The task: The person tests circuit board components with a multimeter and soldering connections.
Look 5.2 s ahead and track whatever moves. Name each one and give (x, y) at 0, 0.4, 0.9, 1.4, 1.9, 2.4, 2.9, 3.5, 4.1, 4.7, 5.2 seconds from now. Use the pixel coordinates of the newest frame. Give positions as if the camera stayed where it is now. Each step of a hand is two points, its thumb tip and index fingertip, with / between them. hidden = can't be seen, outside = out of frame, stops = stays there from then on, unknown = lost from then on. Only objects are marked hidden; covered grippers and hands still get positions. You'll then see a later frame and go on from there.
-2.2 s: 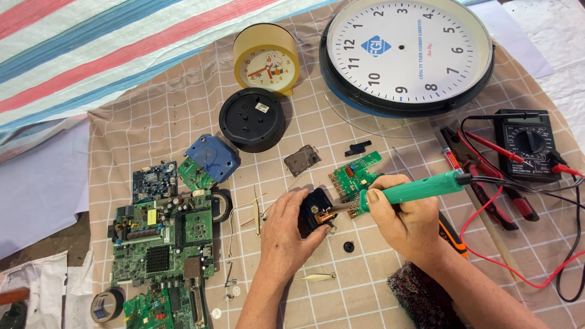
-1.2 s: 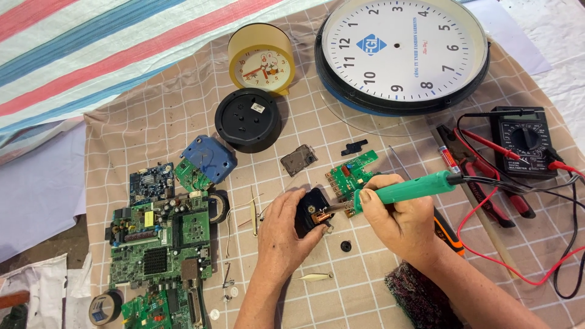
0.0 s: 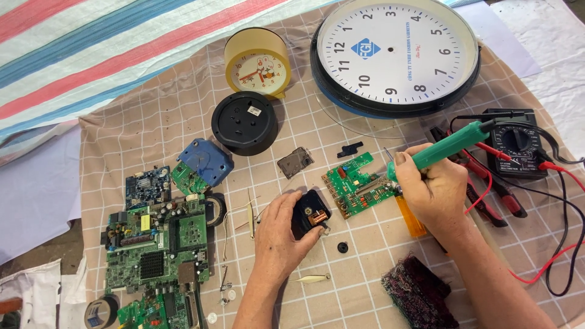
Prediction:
green soldering iron: (431, 156) (428, 157) (427, 157) (428, 155) (434, 165) (401, 186) (398, 186) (396, 185) (396, 184) (395, 183) (407, 179)
right hand: (403, 159)/(400, 165) (401, 160)/(399, 166) (399, 159)/(399, 166) (401, 158)/(399, 165) (404, 168)/(396, 170) (373, 189)/(370, 191) (370, 189)/(368, 189) (368, 187)/(366, 187) (368, 185)/(367, 185) (366, 186)/(365, 185) (376, 184)/(372, 181)

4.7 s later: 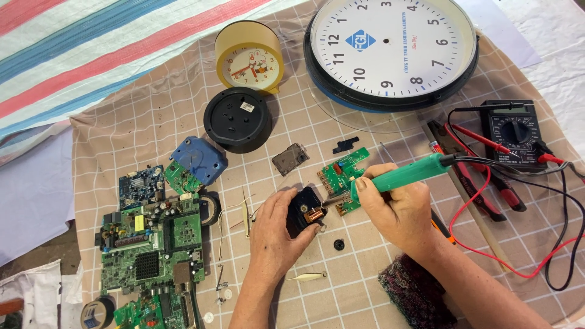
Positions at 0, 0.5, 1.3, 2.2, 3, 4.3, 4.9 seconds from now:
green soldering iron: (392, 179) (404, 175) (430, 146) (427, 160) (393, 181) stops
right hand: (363, 182)/(361, 181) (373, 180)/(369, 177) (403, 151)/(399, 155) (401, 165)/(390, 166) (364, 185)/(361, 185) stops

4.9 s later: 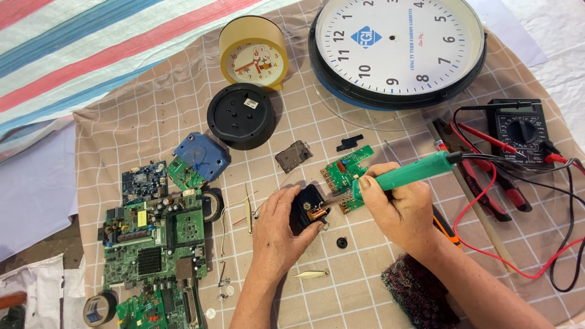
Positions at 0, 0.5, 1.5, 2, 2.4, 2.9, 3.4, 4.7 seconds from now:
green soldering iron: (396, 178) (395, 178) (406, 176) (442, 150) (456, 140) (451, 139) stops
right hand: (366, 181)/(363, 181) (366, 181)/(363, 181) (373, 180)/(370, 176) (412, 151)/(410, 153) (428, 145)/(426, 153) (428, 141)/(427, 149) (426, 143)/(426, 151) (423, 142)/(424, 150)

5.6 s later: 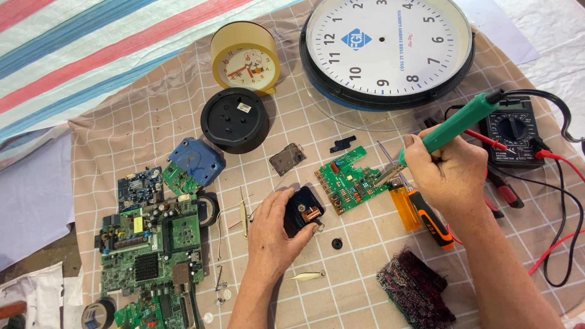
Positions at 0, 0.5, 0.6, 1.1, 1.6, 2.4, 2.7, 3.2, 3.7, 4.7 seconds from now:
green soldering iron: (439, 138) (439, 138) (439, 138) (442, 140) (403, 180) (392, 184) stops
right hand: (416, 140)/(415, 150) (415, 141)/(416, 151) (416, 141)/(415, 150) (417, 144)/(416, 151) (377, 183)/(372, 180) (363, 187)/(361, 185) stops

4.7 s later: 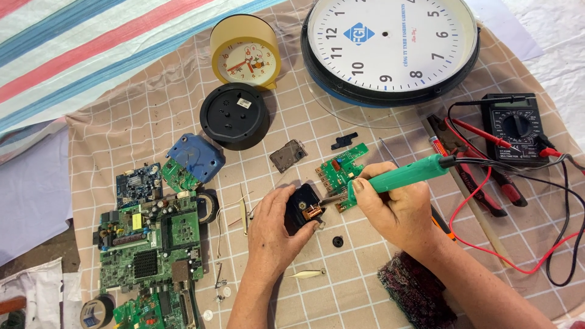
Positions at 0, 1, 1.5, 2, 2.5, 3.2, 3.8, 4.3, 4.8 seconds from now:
green soldering iron: (389, 180) (388, 180) (444, 154) (427, 146) (423, 149) stops
right hand: (360, 184)/(359, 183) (359, 184)/(357, 182) (414, 154)/(408, 158) (400, 151)/(398, 156) (396, 151)/(394, 157) stops

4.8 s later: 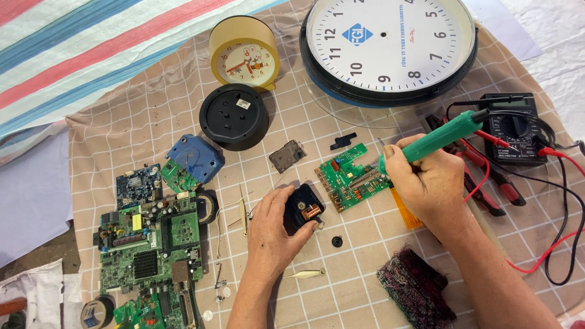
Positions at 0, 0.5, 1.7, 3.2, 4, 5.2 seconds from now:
green soldering iron: (420, 149) (420, 148) (434, 166) (384, 184) (427, 151) (421, 151)
right hand: (394, 152)/(393, 156) (393, 150)/(393, 156) (400, 164)/(397, 160) (356, 188)/(354, 184) (398, 154)/(395, 159) (393, 153)/(393, 158)

